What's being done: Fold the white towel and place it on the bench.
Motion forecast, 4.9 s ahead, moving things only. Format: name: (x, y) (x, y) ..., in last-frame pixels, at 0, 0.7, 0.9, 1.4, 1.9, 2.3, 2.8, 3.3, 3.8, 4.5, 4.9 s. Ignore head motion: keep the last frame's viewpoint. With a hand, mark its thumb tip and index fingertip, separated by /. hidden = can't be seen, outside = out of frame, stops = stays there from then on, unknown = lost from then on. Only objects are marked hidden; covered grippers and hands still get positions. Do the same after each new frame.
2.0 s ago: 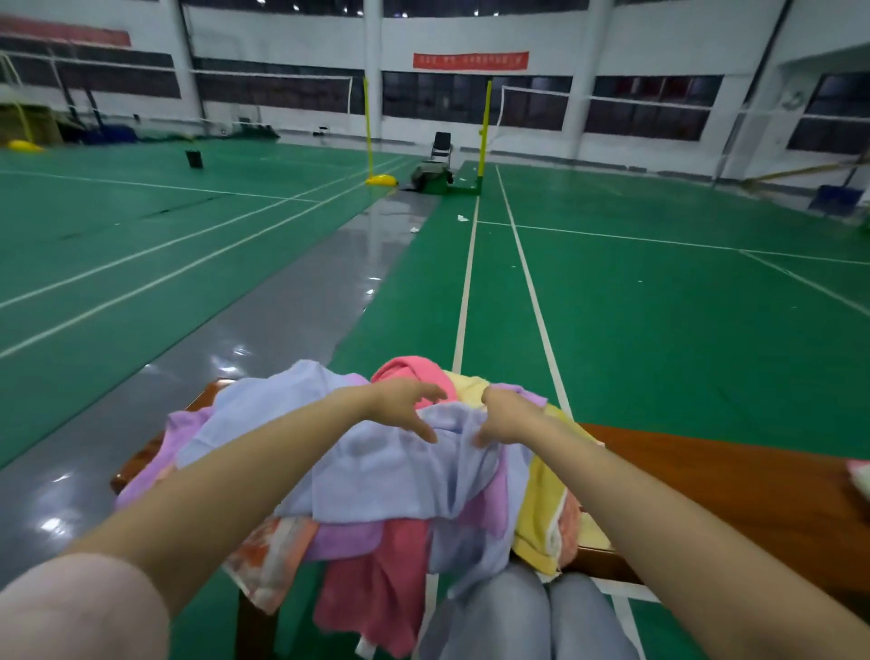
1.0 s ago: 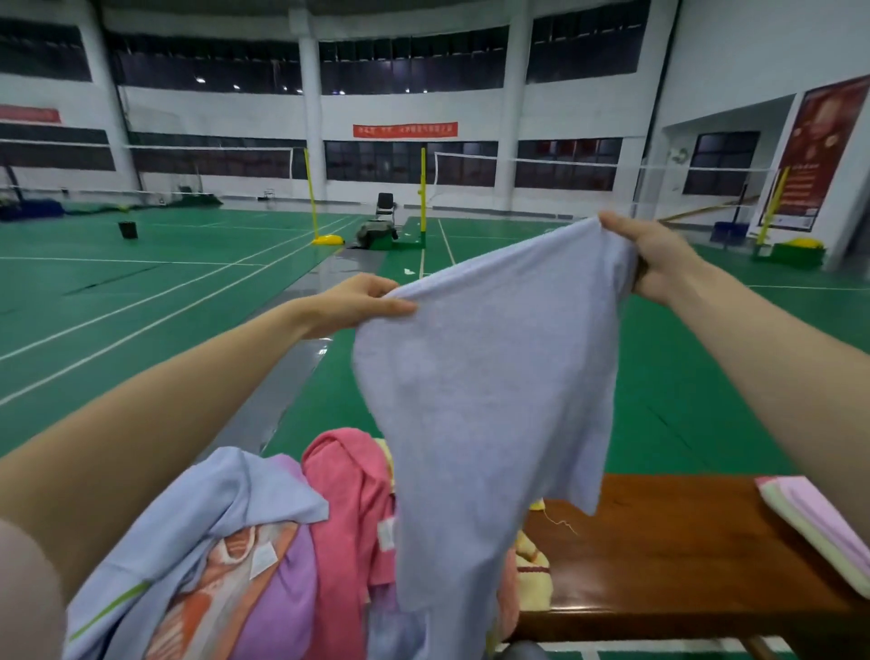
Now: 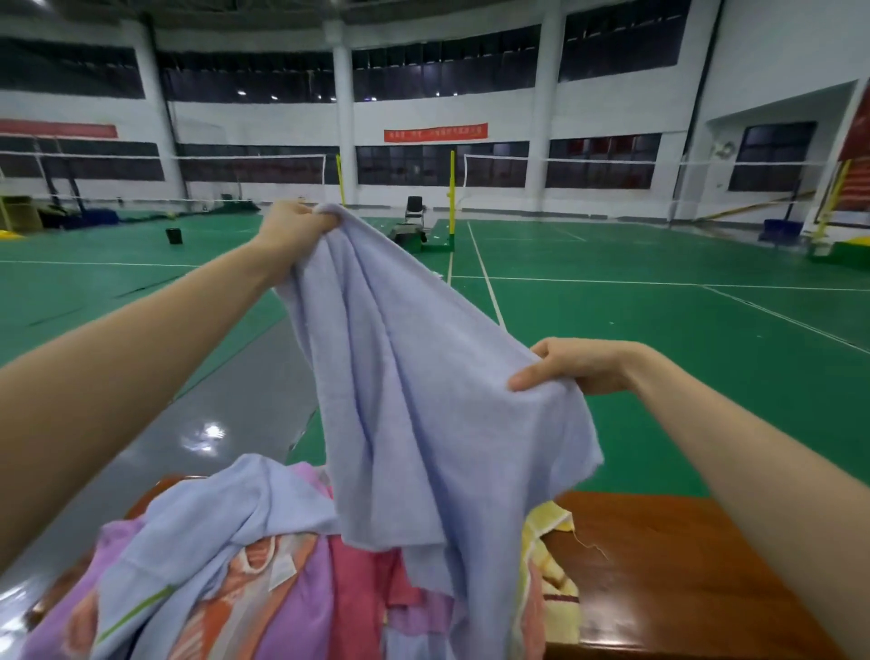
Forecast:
plain pale lavender-white towel: (435, 408) (411, 448) (403, 462) (418, 464) (418, 480) (392, 441) (378, 428) (415, 348) (424, 386) (428, 444) (430, 437)
left hand: (338, 217)/(332, 235) (401, 319)/(419, 316) (424, 284)/(439, 272) (442, 288)/(451, 299) (436, 312)/(449, 309) (378, 239)/(407, 264) (252, 245)/(286, 265) (241, 186)/(262, 167) (264, 227)/(291, 221) (310, 323)/(326, 329) (296, 322)/(309, 339)
right hand: (503, 401)/(508, 401) (452, 267)/(428, 252) (447, 310)/(438, 310) (416, 307)/(452, 332) (423, 326)/(456, 342) (451, 413)/(432, 402) (527, 369)/(531, 351) (567, 223)/(573, 210) (581, 302)/(583, 290) (590, 384)/(569, 385) (572, 381)/(573, 381)

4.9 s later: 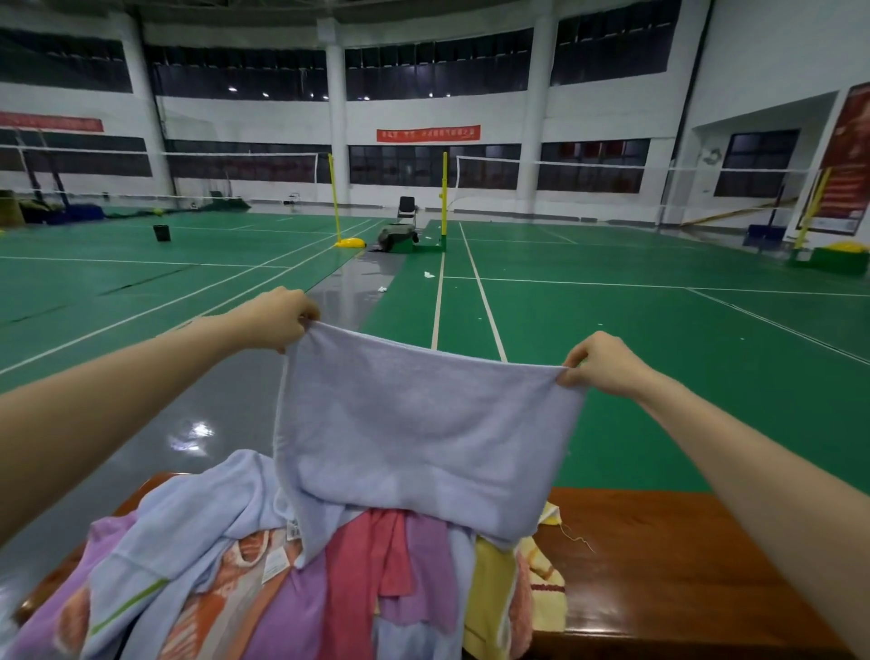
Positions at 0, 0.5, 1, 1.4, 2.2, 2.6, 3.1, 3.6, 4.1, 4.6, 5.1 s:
plain pale lavender-white towel: (421, 433) (435, 386) (442, 414) (445, 405) (478, 385) (466, 326) (457, 329) (454, 355) (491, 395) (474, 364) (502, 309)
left hand: (290, 319)/(303, 336) (283, 263)/(303, 262) (422, 228)/(425, 224) (412, 243)/(447, 224) (435, 326)/(411, 330) (423, 230)/(402, 225) (419, 215)/(403, 206) (403, 262)/(402, 260) (493, 182)/(487, 182) (473, 335)/(469, 301) (473, 498)/(469, 483)
right hand: (559, 379)/(560, 379) (591, 276)/(576, 284) (456, 219)/(468, 236) (430, 229)/(439, 238) (523, 227)/(512, 227) (554, 195)/(554, 191) (535, 215)/(532, 214) (542, 256)/(538, 258) (508, 188)/(491, 191) (501, 144)/(498, 150) (538, 115)/(538, 128)

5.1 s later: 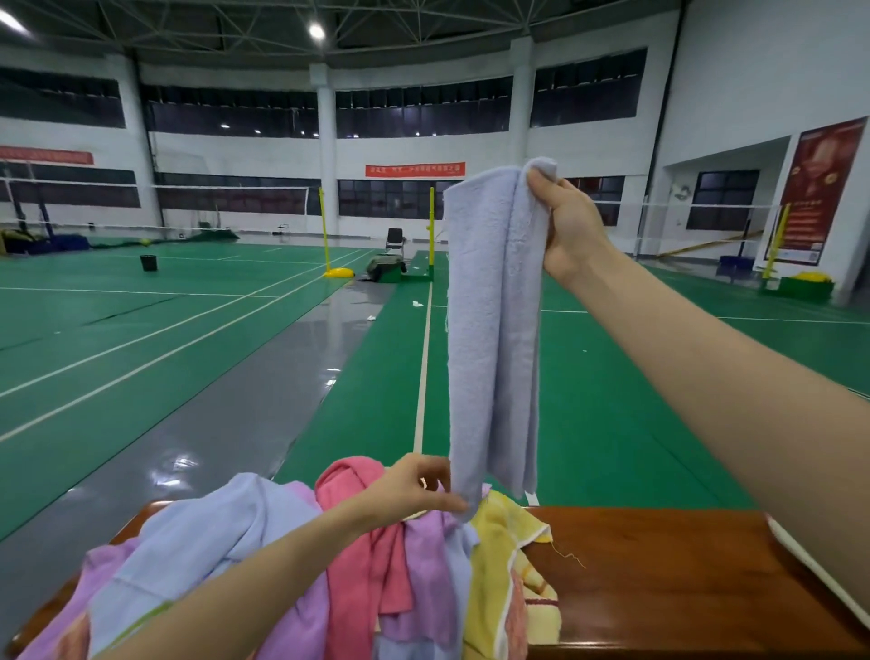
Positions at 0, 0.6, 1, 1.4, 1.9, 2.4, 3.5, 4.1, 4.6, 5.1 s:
plain pale lavender-white towel: (493, 333) (488, 335) (511, 385) (483, 409) (470, 391) (456, 585) (462, 525) (798, 530) outside outside
left hand: (470, 508)/(466, 495) (410, 511)/(408, 521) (497, 267)/(481, 240) (451, 289)/(456, 280) (431, 338)/(421, 327) (413, 630)/(405, 616) (441, 481)/(423, 471) (731, 481)/(719, 457) outside (817, 522)/(812, 505)
right hand: (520, 172)/(520, 183) (554, 164)/(544, 171) (508, 220)/(496, 224) (536, 251)/(524, 250) (538, 310)/(545, 305) (523, 612)/(519, 604) (489, 489)/(508, 505) (833, 479)/(846, 477) outside outside

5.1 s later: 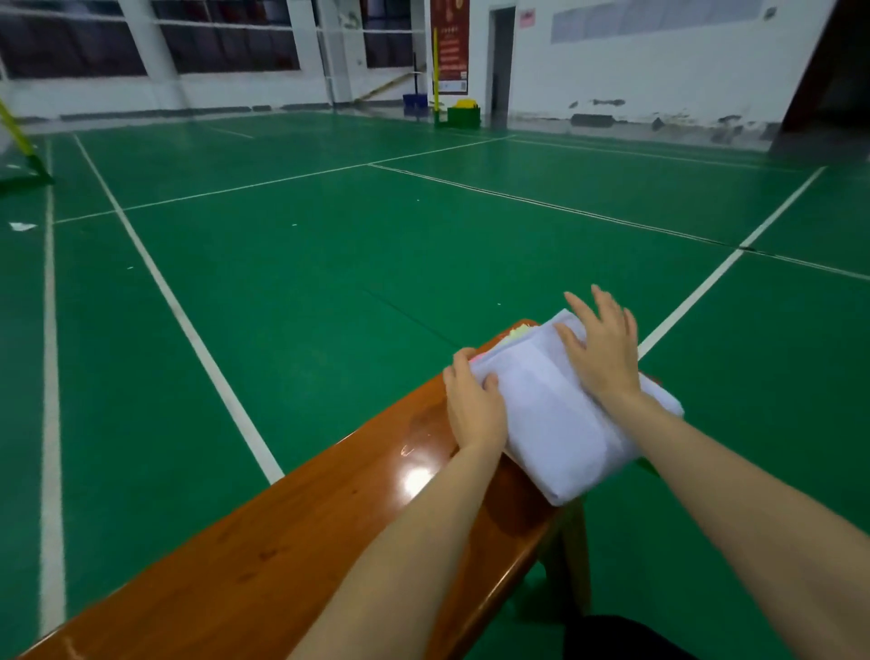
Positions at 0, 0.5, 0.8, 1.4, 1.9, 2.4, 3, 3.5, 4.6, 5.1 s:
left hand: (484, 375)/(477, 354) (364, 403)/(385, 392) outside unknown
right hand: (561, 322)/(564, 299) (411, 376)/(403, 376) outside unknown

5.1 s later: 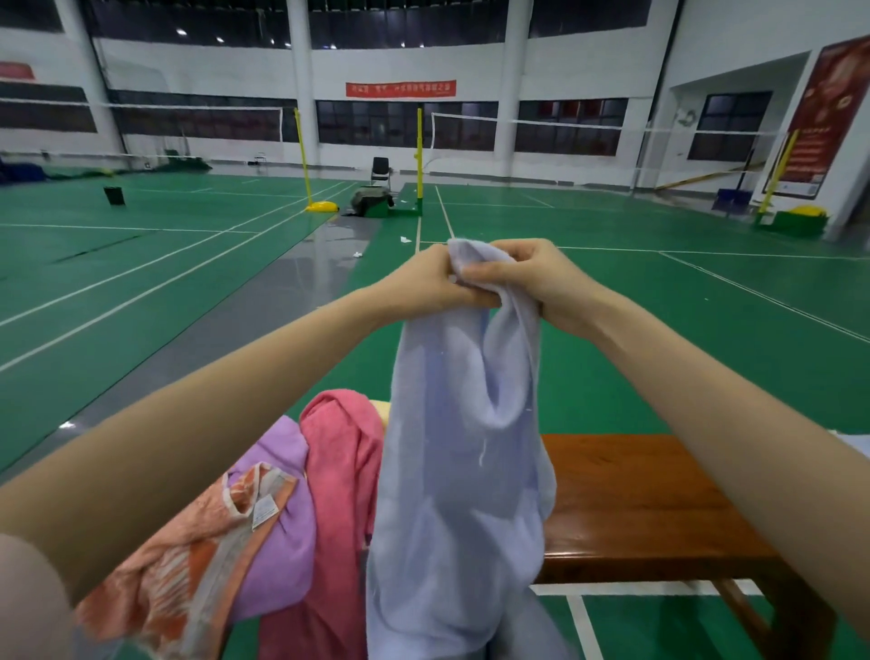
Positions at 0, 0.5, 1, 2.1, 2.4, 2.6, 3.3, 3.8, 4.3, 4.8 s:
pale towel with black, blue and green stripes: (459, 456) (442, 448) (414, 440) (410, 444) (419, 427) (430, 437) (407, 432) (398, 441) (394, 401) (349, 417)
left hand: (501, 300)/(501, 279) (443, 221)/(437, 248) (364, 180)/(363, 204) (361, 285)/(355, 303) (345, 305)/(342, 304) (357, 287)/(367, 280) (416, 272)/(410, 268) (442, 295)/(414, 272) (364, 220)/(367, 222) (263, 232)/(275, 238)
right hand: (462, 275)/(456, 269) (469, 326)/(469, 313) (480, 491)/(478, 489) (480, 410)/(480, 415) (525, 317)/(502, 302) (521, 291)/(489, 244) (411, 291)/(438, 301) (434, 276)/(463, 322) (445, 403)/(440, 386) (498, 364)/(495, 343)

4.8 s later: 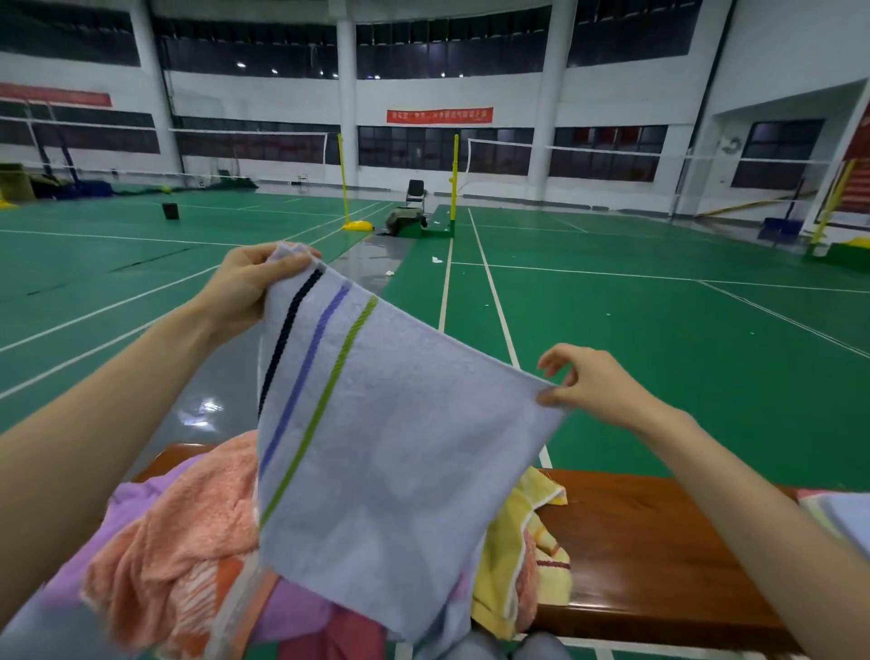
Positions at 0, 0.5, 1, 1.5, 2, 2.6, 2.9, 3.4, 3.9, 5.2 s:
pale towel with black, blue and green stripes: (387, 449) (460, 368) (521, 321) (542, 404) (604, 301) (620, 571) (608, 540) (600, 536) (596, 529) (576, 510)
left hand: (314, 259)/(325, 266) (325, 205)/(332, 202) (400, 209)/(396, 207) (420, 245)/(411, 247) (488, 213)/(482, 213) (493, 559)/(481, 556) (508, 451)/(504, 460) (512, 437)/(499, 433) (688, 581)/(680, 562) (650, 521)/(662, 510)
right hand: (536, 399)/(534, 377) (619, 265)/(625, 274) (677, 241)/(697, 239) (699, 279)/(702, 278) (797, 208)/(811, 218) (799, 647)/(822, 659) (756, 524)/(750, 528) (709, 512)/(707, 519) (698, 527)/(711, 544) (669, 471)/(655, 474)

